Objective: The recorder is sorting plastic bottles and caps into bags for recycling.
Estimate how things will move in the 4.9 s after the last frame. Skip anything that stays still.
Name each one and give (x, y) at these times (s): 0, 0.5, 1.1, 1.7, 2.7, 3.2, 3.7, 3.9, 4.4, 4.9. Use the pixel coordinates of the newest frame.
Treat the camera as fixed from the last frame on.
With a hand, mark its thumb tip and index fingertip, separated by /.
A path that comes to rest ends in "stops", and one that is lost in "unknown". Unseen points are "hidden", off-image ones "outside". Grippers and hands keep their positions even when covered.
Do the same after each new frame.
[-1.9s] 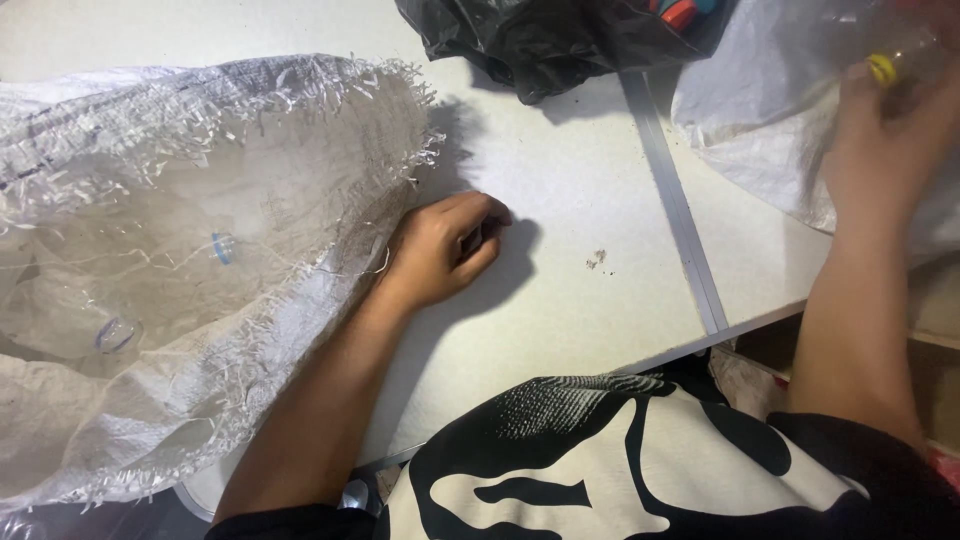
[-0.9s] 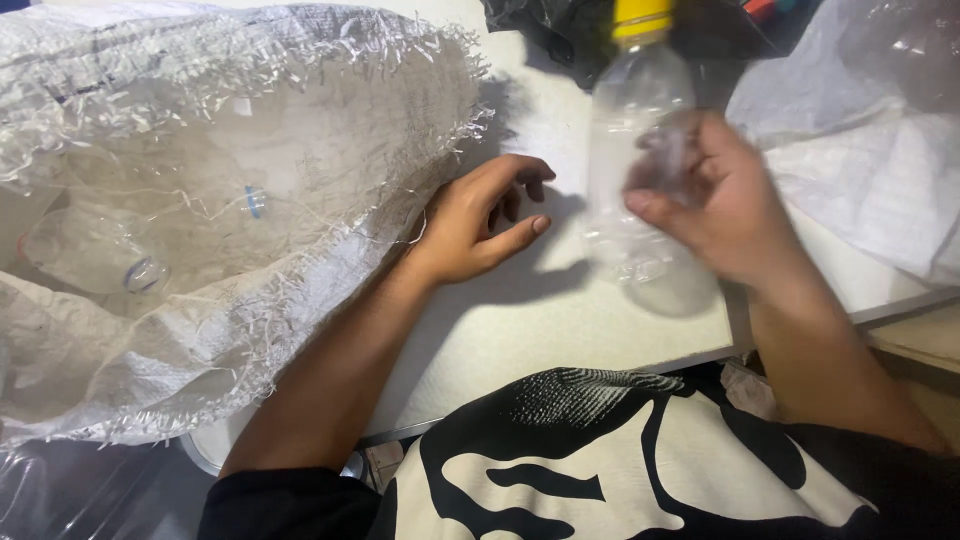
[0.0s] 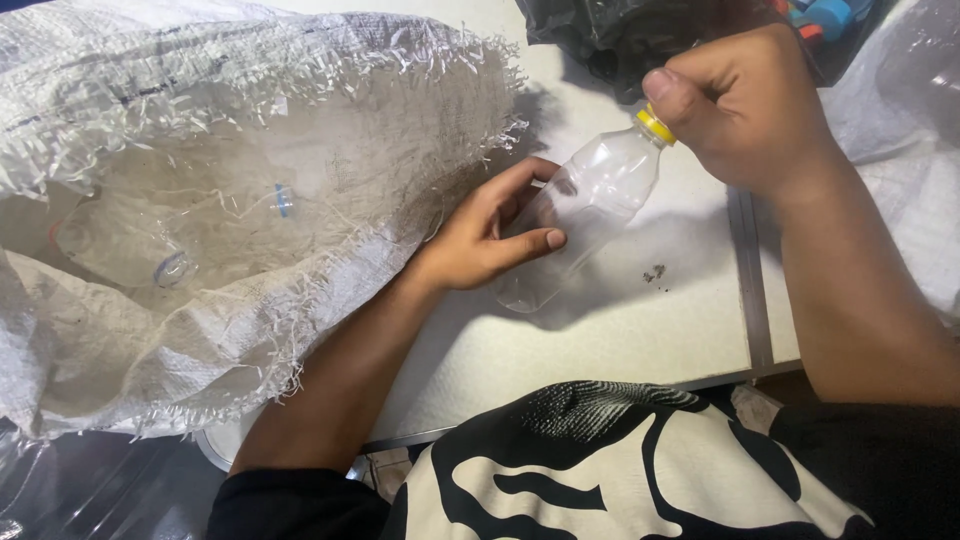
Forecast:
clear plastic bottle with bright yellow neck ring: (582, 218) (598, 246) (583, 242) (552, 215) (573, 163) (257, 182) hidden hidden hidden hidden
bright yellow bottle cap: (660, 120) (679, 140) (698, 131) (678, 116) hidden hidden hidden hidden hidden hidden
left hand: (562, 243)/(565, 192) (578, 262)/(604, 227) (547, 243)/(594, 224) (510, 216)/(584, 235) (578, 262)/(572, 166) (564, 294)/(569, 287) (567, 287)/(578, 275) (573, 282)/(580, 267) (562, 229)/(562, 244) (566, 231)/(574, 238)
right hand: (645, 85)/(688, 126) (677, 112)/(708, 142) (723, 162)/(699, 136) (719, 146)/(695, 99) (622, 261)/(611, 206) (329, 213)/(320, 147) (111, 166)/(149, 136) (171, 176)/(67, 174) (627, 176)/(612, 151) (898, 154)/outside

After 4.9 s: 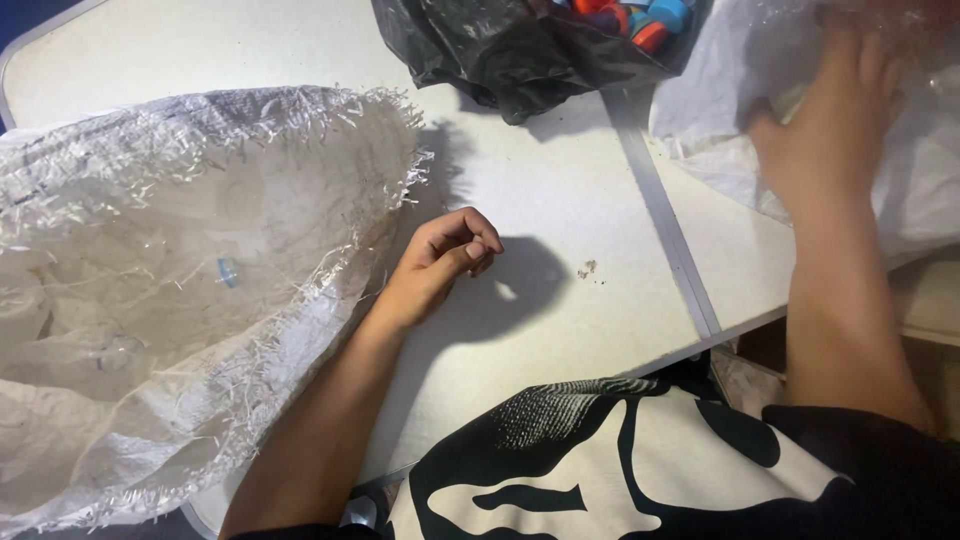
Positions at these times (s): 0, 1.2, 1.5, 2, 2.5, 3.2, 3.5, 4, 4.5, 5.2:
small crumpled clear bottle with golden neck ring: hidden (475, 225) (479, 235) (471, 229) (461, 204) (458, 204) (419, 184) (427, 174) (439, 181) (482, 178)
golden yellow bottle cap: hidden (530, 163) (528, 170) (539, 155) (547, 142) (554, 141) (556, 227) (587, 263) hidden hidden
left hand: (483, 249)/(494, 254) (476, 229)/(481, 182) (466, 223)/(484, 187) (448, 226)/(477, 183) (416, 231)/(477, 229) (412, 213)/(462, 241) (392, 207)/(445, 219) (383, 204)/(445, 211) (393, 209)/(456, 213) (449, 240)/(498, 212)
right hand: (771, 117)/(820, 41) (504, 159)/(550, 176) (498, 157)/(540, 175) (509, 162)/(548, 167) (521, 179)/(540, 131) (552, 193)/(536, 165) (622, 107)/(632, 92) (575, 292)/(561, 258) (695, 56)/(704, 54) (501, 176)/(464, 144)

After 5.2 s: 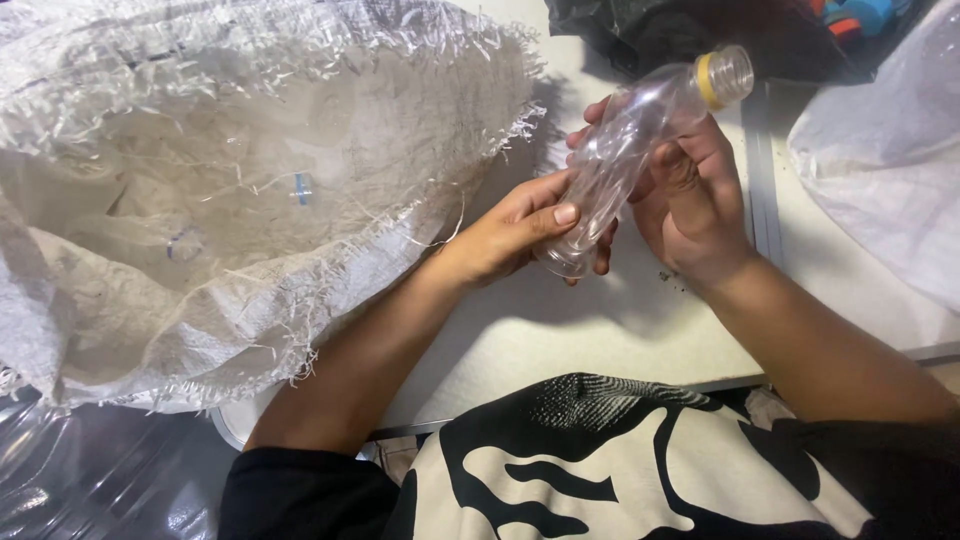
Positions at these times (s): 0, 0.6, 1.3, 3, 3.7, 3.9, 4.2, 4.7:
small crumpled clear bottle with golden neck ring: (627, 153) (645, 128) (639, 100) hidden hidden hidden hidden hidden
left hand: (568, 211)/(615, 194) (611, 210)/(577, 156) (610, 200)/(572, 135) (599, 248)/(598, 229) (587, 245)/(601, 222) stops
right hand: (669, 156)/(622, 111) (697, 106)/(651, 92) (681, 115)/(647, 84) (214, 35)/(239, 33) (669, 205)/(649, 190) (867, 166)/(855, 162) outside outside

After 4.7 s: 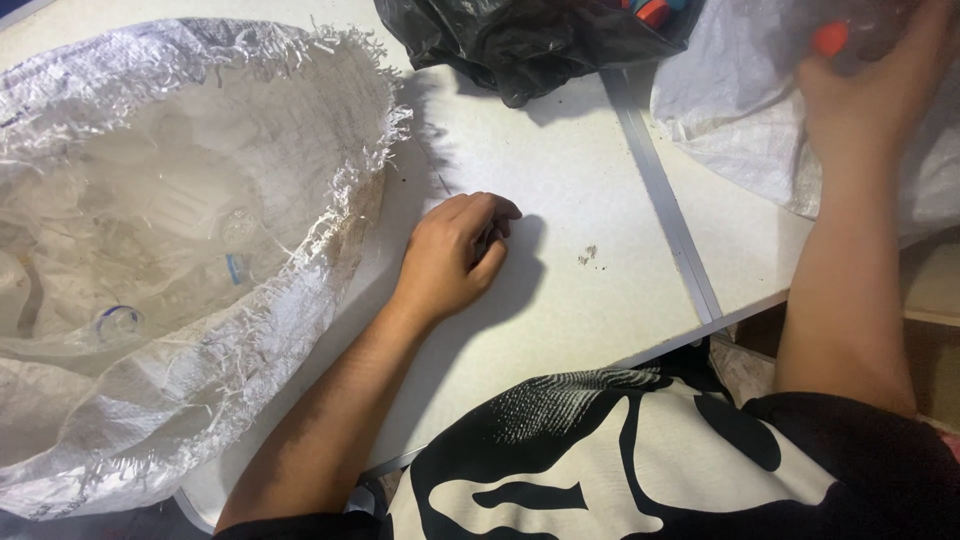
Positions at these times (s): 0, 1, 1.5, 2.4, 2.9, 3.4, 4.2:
small clear bottle with orange-red neck ring: (873, 27) (460, 189) (469, 212) (424, 172) (438, 171) (451, 213) (463, 181)
orange-red bottle cap: (831, 37) (487, 138) (509, 156) hidden hidden hidden hidden
left hand: (498, 242)/(506, 218) (488, 219)/(450, 162) (511, 238)/(476, 172) (461, 216)/(444, 177) (493, 212)/(467, 192) (473, 215)/(503, 218) (497, 206)/(480, 213)
right hand: (826, 84)/(903, 1) (536, 141)/(525, 140) (513, 157)/(556, 169) (591, 26)/(608, 11) (466, 173)/(455, 148) (481, 169)/(461, 177) (481, 131)/(484, 156)

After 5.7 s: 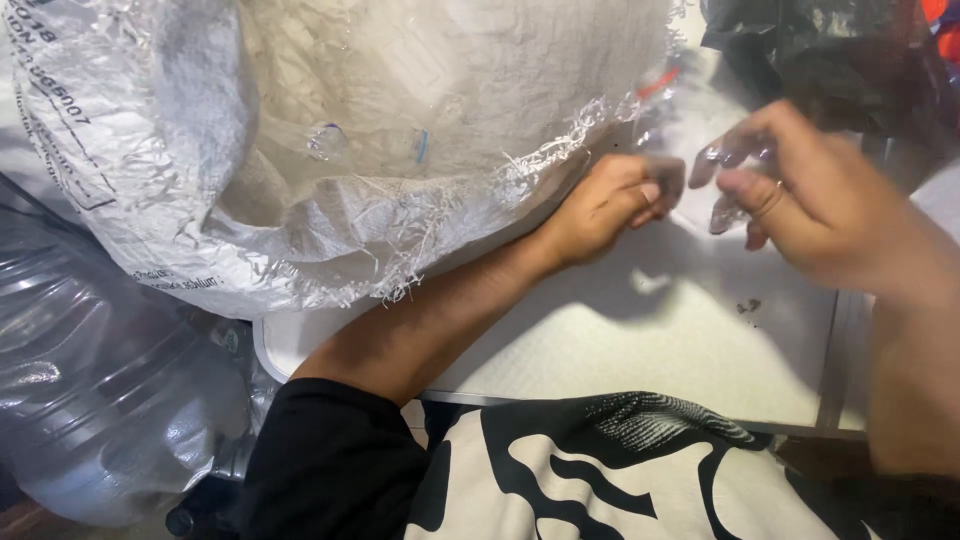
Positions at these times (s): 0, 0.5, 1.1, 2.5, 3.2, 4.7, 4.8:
small clear bottle with orange-red neck ring: (694, 150) (381, 51) hidden hidden hidden hidden hidden
large crumpled clear bottle with orange neck ring: hidden hidden hidden outside (758, 188) (738, 137) (741, 141)
orange-red bottle cap: hidden hidden hidden outside (877, 156) hidden hidden
left hand: (647, 171)/(650, 206) (667, 276)/(659, 264) (676, 268)/(674, 261) (688, 209)/(695, 175) (691, 225)/(700, 149) (675, 230)/(685, 124) (687, 219)/(690, 120)
right hand: (732, 176)/(729, 153) outside/(378, 1) (821, 193)/(800, 159) outside (903, 170)/(881, 140) (719, 203)/(720, 154) (752, 180)/(726, 140)

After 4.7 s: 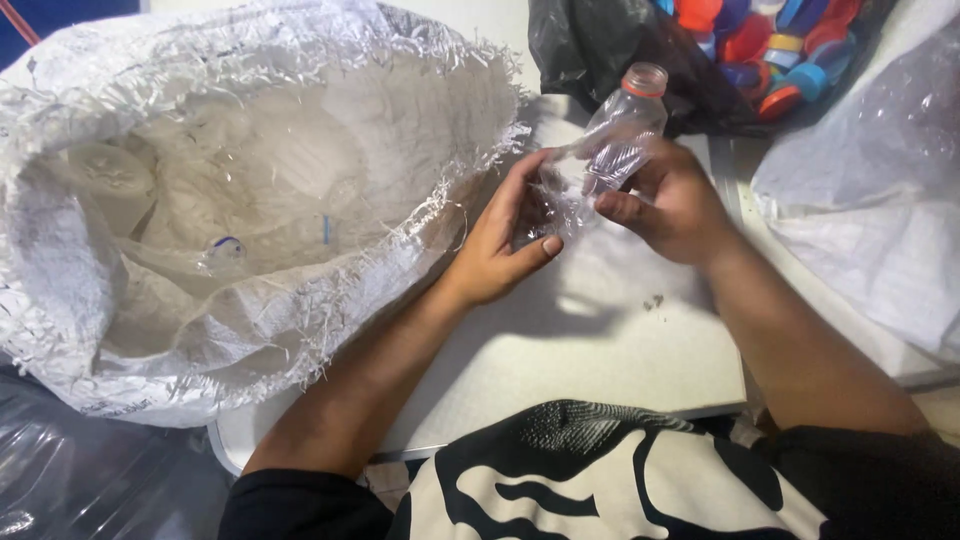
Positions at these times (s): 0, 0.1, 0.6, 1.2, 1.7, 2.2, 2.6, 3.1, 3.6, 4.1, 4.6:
large crumpled clear bottle with orange neck ring: (597, 162) (601, 167) (611, 192) (606, 173) (608, 166) (602, 155) (627, 158) (561, 163) (247, 173) stops
left hand: (563, 254)/(555, 158) (571, 242)/(556, 154) (584, 260)/(573, 198) (591, 252)/(564, 184) (580, 233)/(569, 178) (583, 241)/(545, 169) (591, 240)/(550, 174) (596, 273)/(585, 220) (592, 272)/(581, 262) (589, 269)/(582, 253) (591, 270)/(589, 254)
right hand: (596, 221)/(594, 177) (618, 197)/(596, 164) (633, 182)/(596, 152) (618, 170)/(608, 137) (605, 149)/(614, 130) (595, 175)/(589, 146) (585, 175)/(590, 179) (550, 181)/(533, 102) (146, 147)/(131, 74) (600, 213)/(580, 177) (898, 153)/(923, 127)

